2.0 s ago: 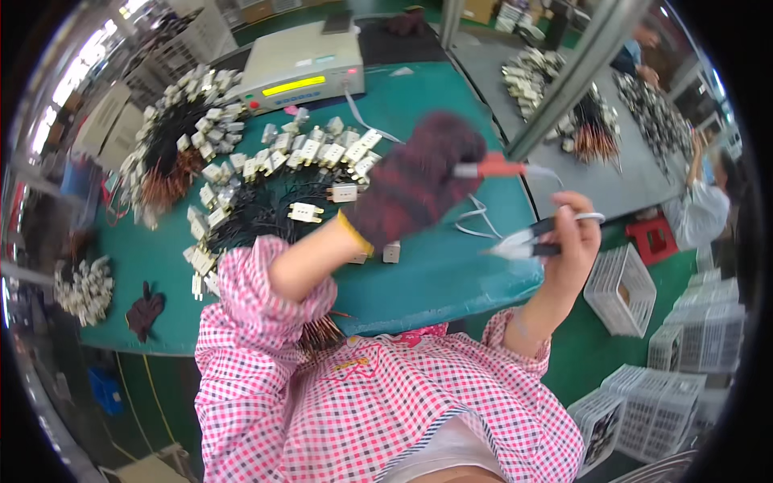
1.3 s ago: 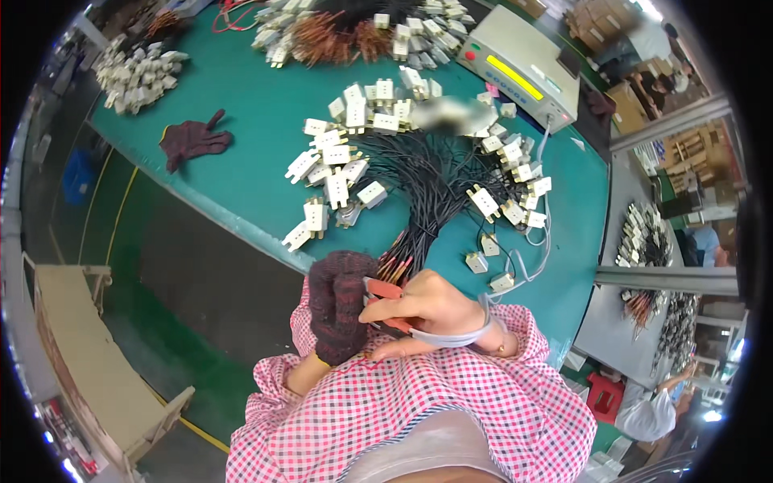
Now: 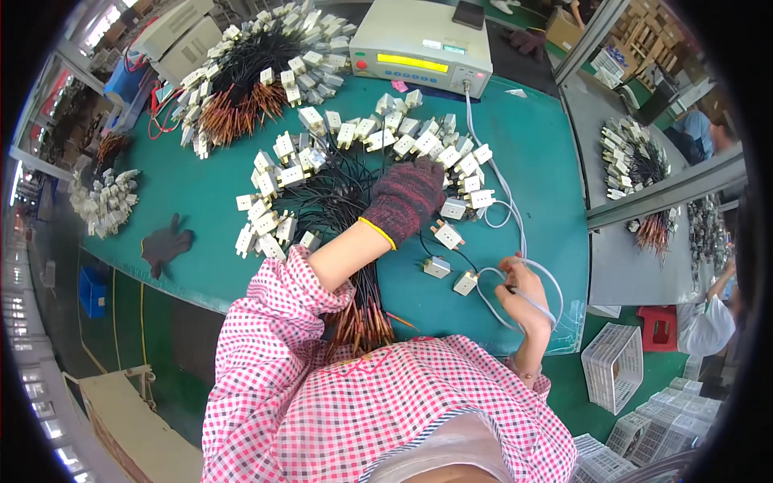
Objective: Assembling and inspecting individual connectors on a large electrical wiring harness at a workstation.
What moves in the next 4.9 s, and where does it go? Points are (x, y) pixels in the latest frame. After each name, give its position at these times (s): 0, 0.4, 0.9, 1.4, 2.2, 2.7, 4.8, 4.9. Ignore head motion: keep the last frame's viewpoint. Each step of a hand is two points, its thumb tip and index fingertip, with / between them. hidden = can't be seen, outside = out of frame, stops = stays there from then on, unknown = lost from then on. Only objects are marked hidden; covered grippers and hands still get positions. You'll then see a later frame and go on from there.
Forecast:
red test clip: (510, 266) (523, 269) (509, 232) (470, 154) (422, 185) (466, 274) (474, 227) (475, 230)
black test clip: (510, 290) (518, 294) (508, 266) (481, 206) (425, 226) (464, 303) (468, 252) (467, 256)
bundle of black wires with white connectors: (356, 199) (382, 196) (371, 198) (408, 199) (405, 196) (405, 196) (404, 186) (404, 187)
left hand: (440, 196)/(430, 167) (380, 266)/(351, 236) (397, 245)/(378, 224) (420, 260)/(401, 229) (378, 249)/(365, 227) (352, 225)/(376, 220) (378, 239)/(366, 210) (379, 238)/(371, 210)
right hand: (504, 287)/(506, 269) (511, 290)/(516, 269) (693, 275)/(697, 256) (476, 193)/(452, 175) (431, 204)/(422, 197) (450, 298)/(458, 277) (467, 236)/(470, 220) (465, 237)/(468, 223)

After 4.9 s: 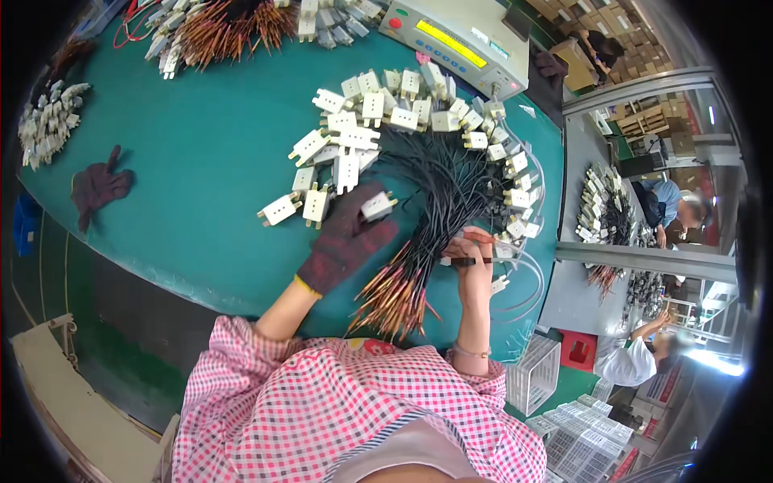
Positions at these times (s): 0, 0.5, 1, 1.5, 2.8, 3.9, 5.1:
red test clip: (473, 238) (476, 244) (475, 240) (466, 242) (474, 252) (414, 185) (395, 232)
black test clip: (459, 261) (461, 270) (462, 264) (451, 268) (460, 276) (439, 216) (430, 254)
bundle of black wires with white connectors: (432, 179) (436, 181) (434, 179) (433, 173) (440, 196) (441, 189) (441, 189)
white connector with brass tabs: (378, 206) (401, 187) (391, 190) (388, 178) (385, 212) (383, 276) (394, 275)
left hand: (387, 227)/(380, 191) (413, 215)/(415, 198) (406, 207)/(406, 188) (403, 210)/(413, 199) (402, 210)/(412, 197) (387, 292)/(393, 257) (399, 302)/(402, 268)
right hand: (463, 242)/(467, 228) (464, 256)/(469, 235) (468, 249)/(470, 233) (453, 253)/(456, 235) (464, 262)/(467, 250) (426, 202)/(416, 202) (427, 245)/(404, 249)

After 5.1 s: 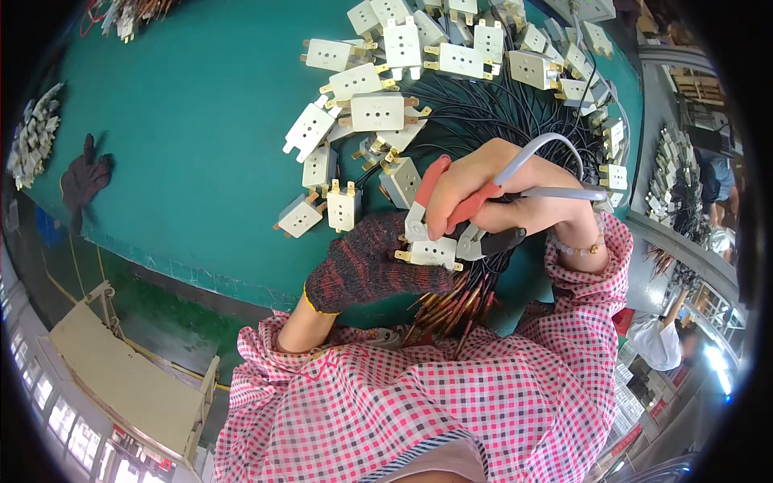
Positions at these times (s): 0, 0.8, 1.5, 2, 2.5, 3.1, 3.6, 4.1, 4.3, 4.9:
red test clip: (437, 203) (428, 220) (407, 211) (577, 94) (441, 132) (382, 205) (359, 215) (360, 217) (356, 216) (348, 270)
black test clip: (487, 242) (481, 256) (446, 218) (570, 183) (479, 215) (414, 276) (394, 268) (390, 268) (388, 268) (426, 232)
bundle of black wires with white connectors: (495, 121) (495, 121) (508, 119) (502, 155) stops
white connector with brass tabs: (401, 181) (401, 181) (369, 111) (385, 145) (381, 242) (324, 219) (340, 236) (339, 237) (336, 238) (328, 262)
white connector with brass tabs: (343, 206) (343, 206) (305, 101) (302, 118) (300, 136) (300, 136) (300, 136) (300, 136) (300, 136) (318, 140)
white connector with brass tabs: (300, 216) (300, 216) (265, 95) (262, 110) stops
left hand: (439, 288)/(446, 238) (421, 284)/(422, 222) (364, 152)/(362, 146) (383, 153)/(371, 99) (386, 272)/(408, 204) (346, 258)/(297, 195) (345, 259)/(306, 205) (344, 259)/(306, 206) (343, 259)/(304, 200) (328, 164)/(298, 130)
right hand: (483, 224)/(450, 232) (463, 241)/(438, 249) (422, 228)/(418, 232) (589, 143)/(553, 104) (474, 164)/(439, 171) (414, 240)/(377, 232) (393, 243)/(360, 239) (389, 258)/(359, 238) (379, 236)/(358, 240) (384, 297)/(354, 291)

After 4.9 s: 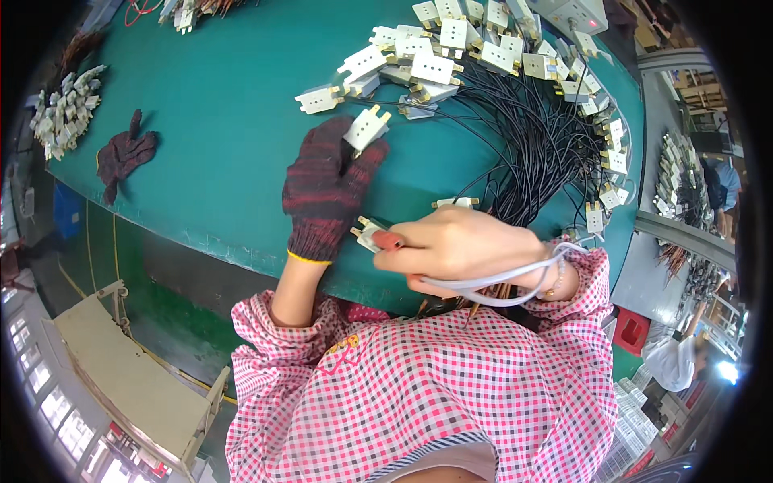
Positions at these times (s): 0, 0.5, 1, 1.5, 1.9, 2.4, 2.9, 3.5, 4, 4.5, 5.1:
red test clip: (389, 242) (455, 96) (441, 128) (434, 143) (407, 208) (411, 127) (367, 158) (368, 158) (382, 145) (373, 159) (363, 171)
black test clip: (464, 190) (497, 150) (483, 169) (477, 192) (470, 194) (460, 197) (417, 208) (412, 203) (426, 201) (415, 206) (408, 217)
white connector with brass tabs: (371, 234) (395, 235) stops
white connector with brass tabs: (366, 128) (416, 175) (422, 187) (424, 191) (372, 199) hidden hidden hidden hidden hidden hidden
white connector with brass tabs: (319, 100) (319, 100) (319, 100) (319, 100) (327, 103) (336, 193) (357, 212) (360, 209) (359, 212) (359, 214) (360, 220)
left hand: (370, 155)/(345, 123) (406, 189)/(406, 136) (410, 200)/(411, 154) (425, 206)/(424, 145) (332, 120)/(318, 83) (335, 222)/(340, 163) (361, 246)/(365, 184) (365, 238)/(373, 189) (362, 245)/(373, 189) (363, 240)/(372, 189) (358, 250)/(368, 190)
right hand: (421, 270)/(395, 260) (480, 118)/(460, 122) (482, 155)/(444, 149) (460, 175)/(438, 173) (440, 240)/(424, 235) (450, 169)/(418, 175) (404, 191)/(372, 186) (400, 204)/(373, 183) (402, 186)/(388, 173) (389, 198)/(378, 185) (384, 211)/(369, 199)

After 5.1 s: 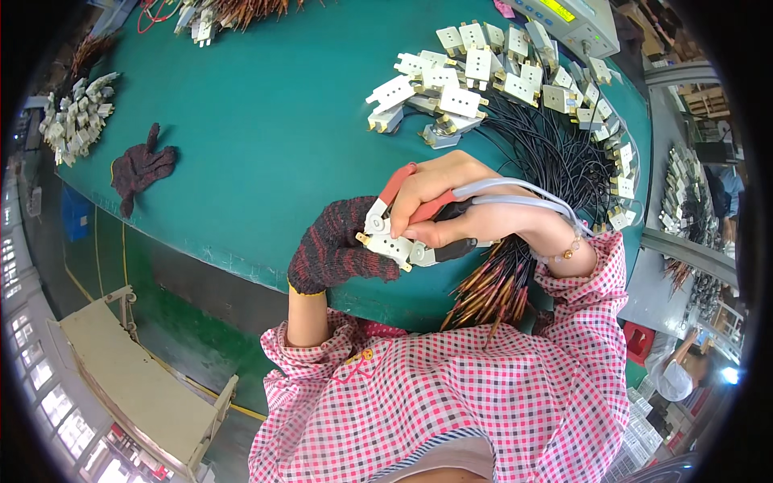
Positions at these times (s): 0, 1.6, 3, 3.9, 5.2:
red test clip: (399, 205) (711, 133) (530, 165) (564, 64) (488, 127)
black test clip: (440, 250) (707, 203) (542, 201) (579, 115) (514, 172)
white connector with brass tabs: (389, 246) (404, 276) stops
white connector with brass tabs: hidden (480, 167) (492, 201) (489, 217) (489, 217)
white connector with brass tabs: hidden hidden (450, 132) (457, 144) (457, 167)
left hand: (386, 274)/(395, 216) (470, 193)/(480, 138) (489, 229)/(496, 160) (443, 159)/(435, 125) (452, 186)/(443, 140)

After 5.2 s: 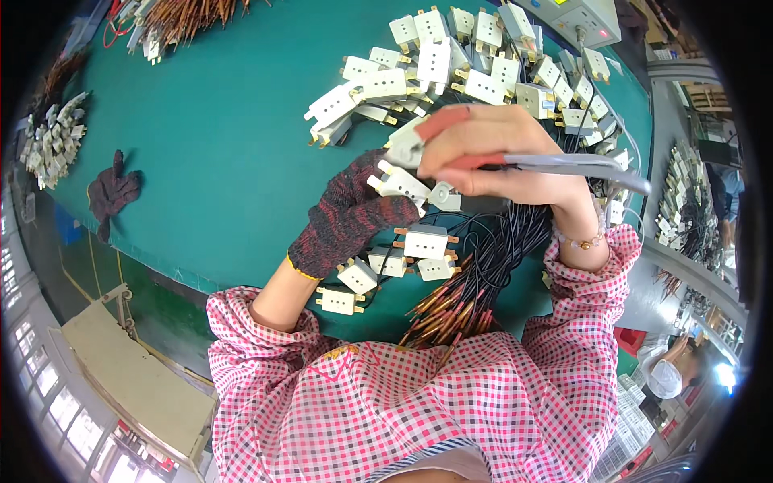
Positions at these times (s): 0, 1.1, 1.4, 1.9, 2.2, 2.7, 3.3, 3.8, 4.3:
red test clip: (435, 142) (432, 141) (423, 151) (482, 76) (492, 63) (484, 65) (471, 79) (453, 85) (449, 108)
black test clip: (465, 198) (465, 195) (450, 205) (504, 144) (511, 127) (506, 146) (472, 157) (475, 150) (491, 178)
white connector with brass tabs: (402, 187) (402, 184) (396, 181) (396, 226) stops
white connector with brass tabs: (406, 132) (406, 132) (406, 132) (411, 138) (409, 144) (398, 136) (405, 152) (404, 153) (407, 158)
left hand: (403, 204)/(397, 148) (404, 194)/(402, 147) (409, 185)/(409, 148) (392, 175)/(389, 142) (410, 171)/(394, 125) (400, 158)/(405, 125) (384, 156)/(424, 150) (380, 152)/(423, 152) (389, 170)/(418, 152)
right hand: (447, 181)/(435, 169) (445, 186)/(433, 170) (438, 197)/(426, 179) (490, 104)/(482, 91) (497, 88)/(482, 66) (489, 96)/(478, 76) (464, 115)/(452, 103) (448, 141)/(441, 108) (474, 153)/(453, 133)

